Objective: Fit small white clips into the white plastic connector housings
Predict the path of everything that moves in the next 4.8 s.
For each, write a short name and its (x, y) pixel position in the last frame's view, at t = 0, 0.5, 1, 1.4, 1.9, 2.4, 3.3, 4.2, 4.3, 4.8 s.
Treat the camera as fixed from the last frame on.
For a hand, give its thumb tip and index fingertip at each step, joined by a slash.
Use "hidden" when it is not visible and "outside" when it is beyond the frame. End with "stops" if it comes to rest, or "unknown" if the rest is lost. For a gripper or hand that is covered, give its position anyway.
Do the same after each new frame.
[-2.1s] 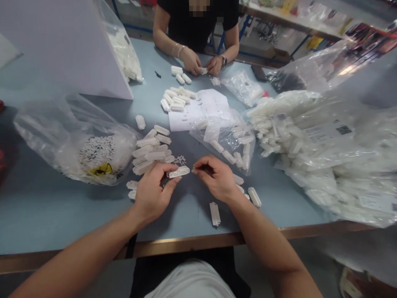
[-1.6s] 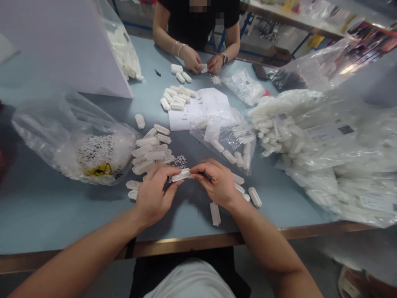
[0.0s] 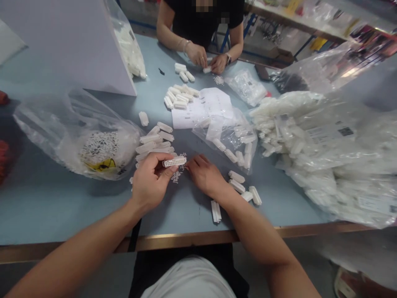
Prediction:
white plastic connector housing: (174, 162) (177, 164) (179, 166) (182, 169) (185, 172) (187, 175) (181, 168) (183, 171) (183, 171) (187, 174)
left hand: (175, 165)/(171, 158) (177, 167)/(173, 159) (179, 169)/(175, 162) (181, 172)/(179, 167) (179, 176)/(186, 173) (181, 177)/(185, 174) (180, 171)/(178, 165) (182, 174)/(182, 169) (182, 175)/(182, 169) (182, 178)/(186, 176)
right hand: (189, 167)/(188, 169) (195, 167)/(190, 168) (198, 166)/(192, 166) (194, 169)/(193, 170) (195, 171)/(194, 175) (192, 178)/(192, 165) (201, 169)/(198, 167) (197, 170)/(191, 172) (197, 170)/(191, 173) (193, 175)/(193, 169)

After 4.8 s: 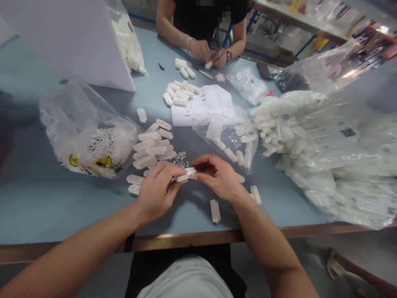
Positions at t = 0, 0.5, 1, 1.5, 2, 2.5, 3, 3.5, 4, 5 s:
white plastic connector housing: (186, 174) (174, 162) (176, 163) (181, 168) (181, 171) (184, 171) (186, 176) (185, 175) (183, 171) (176, 163)
left hand: (181, 177)/(186, 175) (175, 167)/(172, 160) (177, 166)/(172, 159) (181, 172)/(178, 166) (181, 173)/(181, 168) (176, 176)/(184, 172) (178, 179)/(187, 177) (182, 176)/(185, 174) (181, 173)/(181, 168) (178, 167)/(171, 159)
right hand: (192, 174)/(193, 168) (190, 170)/(190, 164) (185, 168)/(185, 170) (199, 167)/(196, 165) (194, 170)/(188, 171) (197, 173)/(187, 174) (189, 177)/(187, 167) (188, 176)/(189, 168) (189, 171)/(190, 162) (193, 163)/(193, 165)

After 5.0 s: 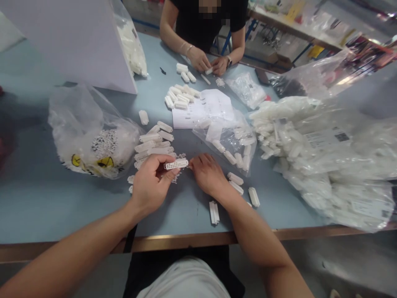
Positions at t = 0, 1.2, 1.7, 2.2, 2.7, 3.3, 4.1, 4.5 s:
white plastic connector housing: (177, 164) (181, 170) (182, 172) (183, 173) (185, 173) (177, 165) (180, 169) (182, 172)
left hand: (178, 168)/(172, 161) (181, 172)/(179, 167) (183, 175)/(181, 169) (182, 176)/(183, 171) (180, 175)/(182, 171) (177, 168)/(174, 162) (179, 172)/(178, 167) (180, 174)/(181, 170)
right hand: (193, 165)/(192, 167) (202, 166)/(195, 163) (192, 173)/(188, 173) (191, 175)/(187, 175) (190, 174)/(191, 163) (191, 165)/(190, 167) (199, 167)/(193, 166) (188, 173)/(186, 172)

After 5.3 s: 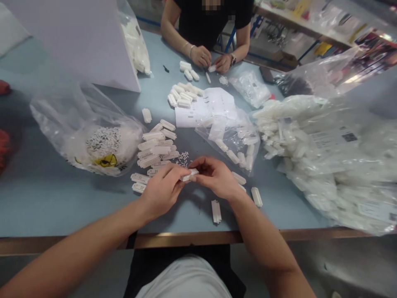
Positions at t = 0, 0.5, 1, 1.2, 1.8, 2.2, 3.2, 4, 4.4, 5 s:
white plastic connector housing: (189, 175) (177, 161) (183, 164) (183, 166) (185, 168) (183, 166) (187, 169) (190, 174) (192, 179) (181, 163)
left hand: (184, 177)/(189, 174) (177, 164)/(173, 157) (182, 168)/(179, 162) (183, 169)/(180, 163) (183, 171)/(183, 166) (184, 169)/(181, 165) (185, 172)/(184, 166) (183, 179)/(187, 169) (183, 182)/(192, 174) (178, 169)/(177, 160)
right hand: (191, 178)/(192, 170) (195, 161)/(191, 162) (202, 160)/(197, 160) (205, 163)/(198, 163) (206, 166)/(195, 162) (197, 176)/(183, 169) (194, 174)/(193, 173) (191, 179)/(188, 183) (187, 181)/(191, 177) (189, 172)/(191, 164)

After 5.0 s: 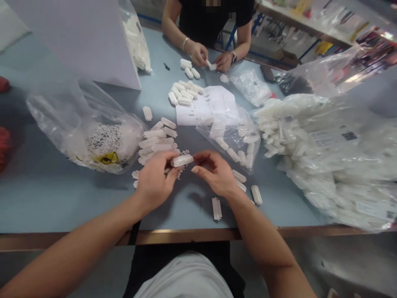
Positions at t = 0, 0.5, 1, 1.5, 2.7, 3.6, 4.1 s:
white plastic connector housing: (182, 161) (178, 156) (186, 164) (187, 169) (193, 176) (191, 173) (181, 159)
left hand: (179, 166)/(178, 158) (178, 160)/(173, 151) (184, 168)/(181, 162) (186, 173)/(184, 165) (186, 178)/(190, 171) (187, 176)/(188, 169) (181, 164)/(175, 155)
right hand: (190, 169)/(192, 161) (186, 168)/(186, 170) (206, 162)/(202, 160) (193, 171)/(189, 171) (188, 180)/(194, 172) (191, 176)/(191, 165) (194, 165)/(195, 161)

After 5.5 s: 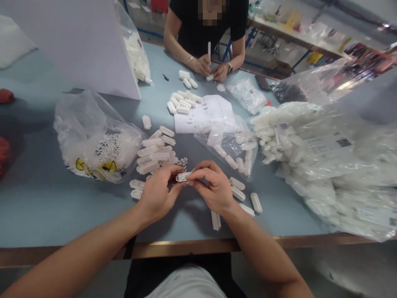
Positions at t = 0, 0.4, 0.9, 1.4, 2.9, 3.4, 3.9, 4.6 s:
white plastic connector housing: (185, 176) (185, 178) (185, 180) (189, 179) hidden (179, 168) (184, 172) (184, 174)
right hand: (190, 179)/(187, 180) (191, 178)/(186, 180) (189, 182)/(189, 180) (188, 184)/(189, 174) (198, 167)/(198, 164) (188, 171)/(188, 173) (200, 171)/(197, 167) (198, 173)/(192, 176)

